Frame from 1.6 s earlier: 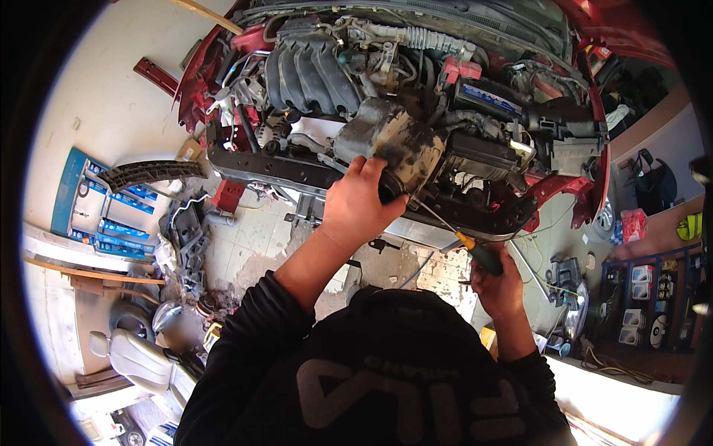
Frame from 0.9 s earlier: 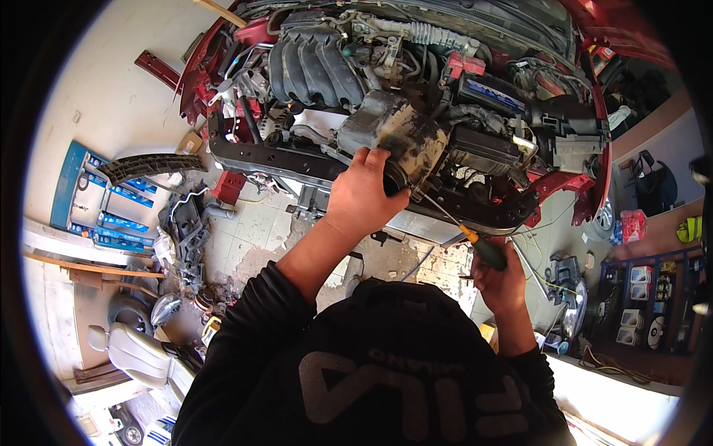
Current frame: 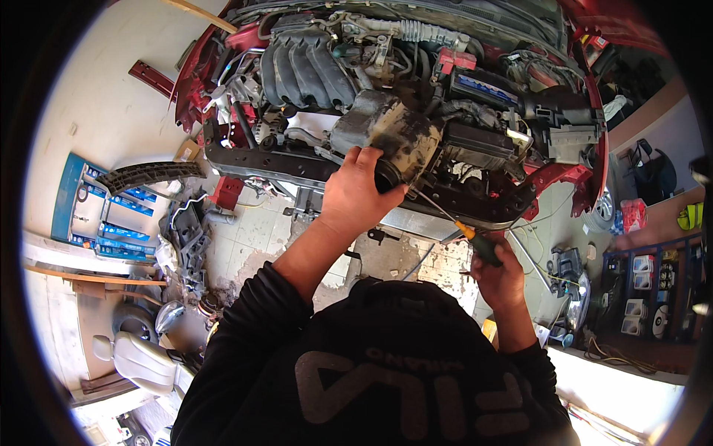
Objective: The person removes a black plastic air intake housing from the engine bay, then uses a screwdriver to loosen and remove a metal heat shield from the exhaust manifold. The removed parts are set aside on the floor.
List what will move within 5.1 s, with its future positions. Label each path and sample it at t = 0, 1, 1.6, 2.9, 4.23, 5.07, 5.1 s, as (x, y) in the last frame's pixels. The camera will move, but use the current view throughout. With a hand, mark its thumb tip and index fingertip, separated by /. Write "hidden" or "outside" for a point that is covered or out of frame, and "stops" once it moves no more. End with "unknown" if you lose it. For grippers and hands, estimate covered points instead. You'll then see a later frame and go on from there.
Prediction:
green and yellow screwdriver: (467, 232) (451, 234) (453, 234) (460, 232) stops
left hand: (399, 188)/(376, 151) (388, 190)/(399, 170) (392, 193)/(406, 182) (403, 193)/(411, 187) stops
right hand: (503, 241)/(489, 236) (470, 262)/(477, 239) (499, 239)/(479, 238) (500, 240)/(483, 241) (495, 244)/(484, 241) (504, 236)/(488, 238) (501, 236)/(486, 239)

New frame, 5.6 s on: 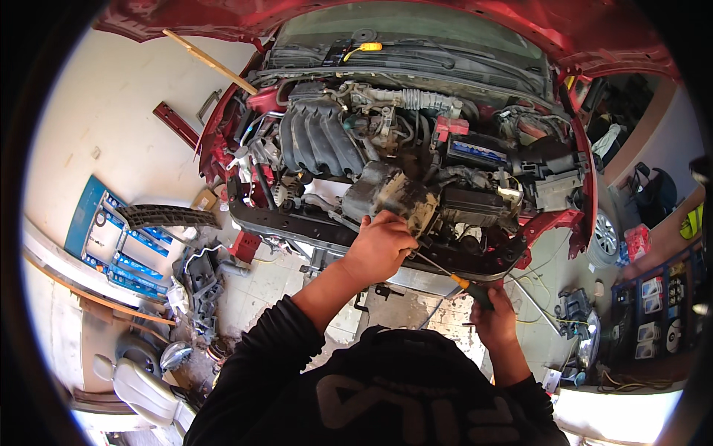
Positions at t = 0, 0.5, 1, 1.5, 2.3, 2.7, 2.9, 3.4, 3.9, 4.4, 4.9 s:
green and yellow screwdriver: (462, 282) (462, 283) (461, 284) (463, 284) (495, 285) (523, 297) (522, 312) (520, 334) (529, 309) (470, 290) (452, 300)
dusty black plastic air intake housing: (393, 197) (393, 197) (392, 198) (392, 197) (410, 214) (410, 214) (410, 214) (410, 214) (410, 214) (410, 214) (395, 205)
left hand: (405, 254)/(412, 247) (405, 253)/(411, 247) (405, 252)/(411, 247) (407, 252)/(411, 253) (447, 239)/(453, 235) (485, 182)/(488, 178) (470, 144)/(472, 141) (458, 145)/(468, 143) (442, 163)/(443, 146) (360, 269)/(355, 250) (388, 261)/(383, 244)
right hand: (495, 287)/(485, 284) (495, 286)/(483, 287) (492, 289)/(482, 287) (495, 286)/(483, 289) (526, 291)/(512, 298) (548, 312)/(533, 316) (545, 327)/(532, 331) (539, 352)/(527, 353) (514, 335)/(513, 317) (476, 316)/(480, 294) (461, 323)/(466, 304)

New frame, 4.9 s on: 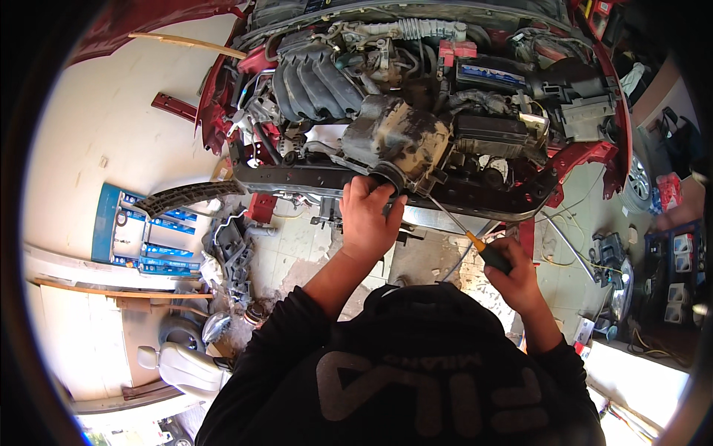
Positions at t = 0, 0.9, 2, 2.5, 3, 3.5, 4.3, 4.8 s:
green and yellow screwdriver: (477, 243) (472, 228) (500, 156) (478, 131) (478, 175) (423, 184) (363, 157) (384, 223)
dusty black plastic air intake housing: (398, 139) (400, 135) (341, 107) (348, 101) (355, 104) (374, 131) (378, 129) (383, 145)
left hand: (401, 202)/(392, 184) (403, 196)/(411, 174) (307, 140)/(292, 122) (313, 131)/(299, 107) (314, 123)/(311, 100) (328, 148)/(336, 118) (337, 139)/(348, 117) (356, 178)/(368, 157)
right hand: (487, 270)/(493, 248) (488, 251)/(484, 233) (540, 207)/(548, 165) (528, 184)/(532, 138) (517, 218)/(524, 183) (467, 224)/(473, 189) (403, 185)/(407, 151) (396, 265)/(419, 255)

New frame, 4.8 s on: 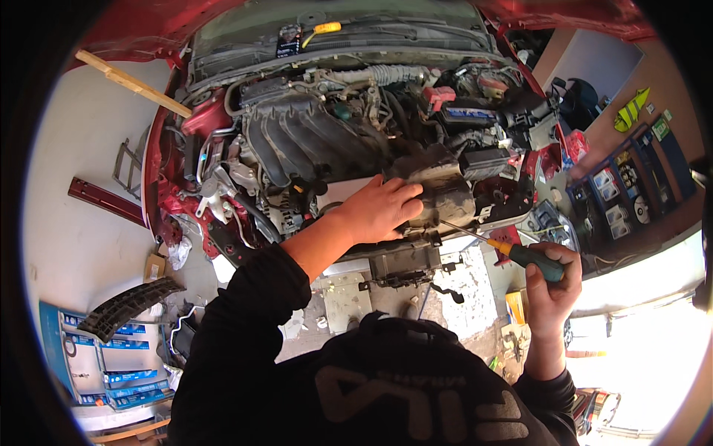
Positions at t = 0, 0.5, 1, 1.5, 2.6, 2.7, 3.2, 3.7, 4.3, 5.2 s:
green and yellow screwdriver: (504, 248) (504, 278) (491, 229) (494, 226) (487, 217) (487, 215) (485, 208) (482, 193) (477, 188) (474, 192)
dusty black plastic air intake housing: (437, 191) (449, 190) (461, 176) (463, 171) (458, 165) (457, 165) (455, 160) (456, 161) (451, 156) (452, 161)
left hand: (398, 229)/(414, 205) (412, 221)/(426, 205) (422, 188)/(439, 167) (425, 187)/(436, 162) (426, 188)/(438, 164) (426, 187)/(438, 164) (420, 184)/(436, 159) (420, 183)/(435, 158) (414, 179)/(429, 154) (406, 179)/(423, 155)
right hand: (530, 268)/(548, 252) (527, 296)/(542, 288) (508, 260)/(531, 253) (511, 257)/(532, 250) (511, 255)/(516, 237) (515, 252)/(519, 234) (513, 241)/(531, 223) (510, 224)/(523, 198) (507, 225)/(516, 192) (495, 232)/(508, 199)

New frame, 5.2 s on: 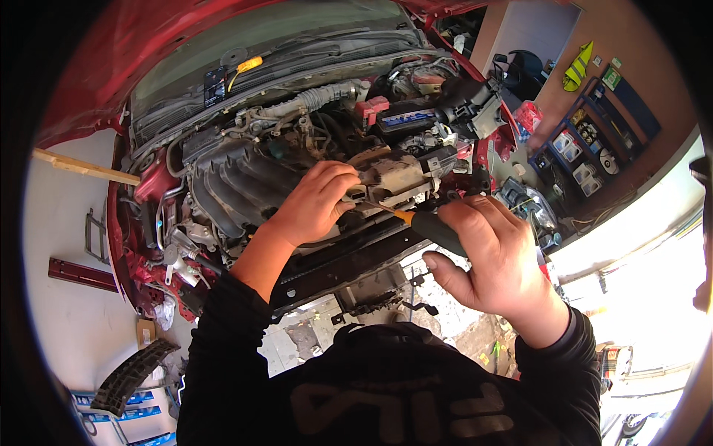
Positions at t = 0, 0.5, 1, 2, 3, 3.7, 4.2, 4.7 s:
right hand: (441, 252)/(445, 219) (442, 253)/(443, 219) (442, 248)/(444, 214) (436, 243)/(444, 210) (451, 233)/(455, 205) (437, 247)/(437, 218) (435, 234)/(442, 203) (434, 242)/(438, 210)

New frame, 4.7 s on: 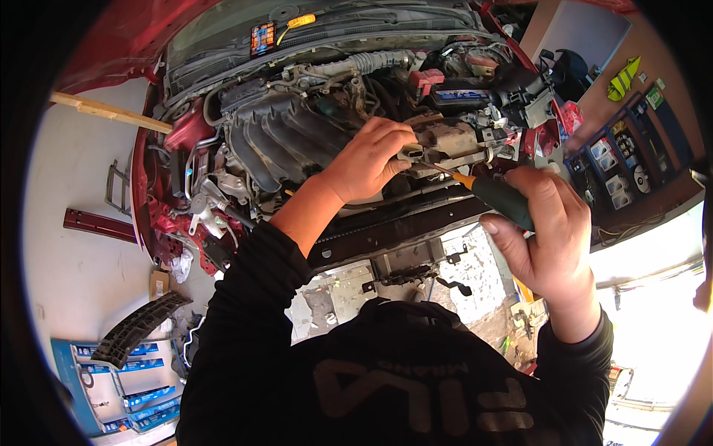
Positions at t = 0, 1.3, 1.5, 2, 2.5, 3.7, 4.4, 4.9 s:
green and yellow screwdriver: (468, 182) (456, 199) (461, 215) (512, 247) (481, 277) (462, 284) stops
dusty black plastic air intake housing: (446, 142) (443, 155) (448, 160) (476, 170) (456, 185) (443, 185) stops
left hand: (408, 166)/(415, 142) (402, 174)/(408, 155) (414, 177)/(420, 165) (452, 192)/(465, 182) (436, 233)/(446, 228) (418, 236)/(428, 236) (427, 238)/(430, 241) (429, 237)/(430, 240)
right hand: (497, 214)/(510, 181) (475, 232)/(493, 206) (477, 250)/(493, 236) (524, 278)/(538, 270) (500, 298)/(498, 292) (489, 304)/(480, 298) (483, 306)/(475, 302) (496, 306)/(483, 300)

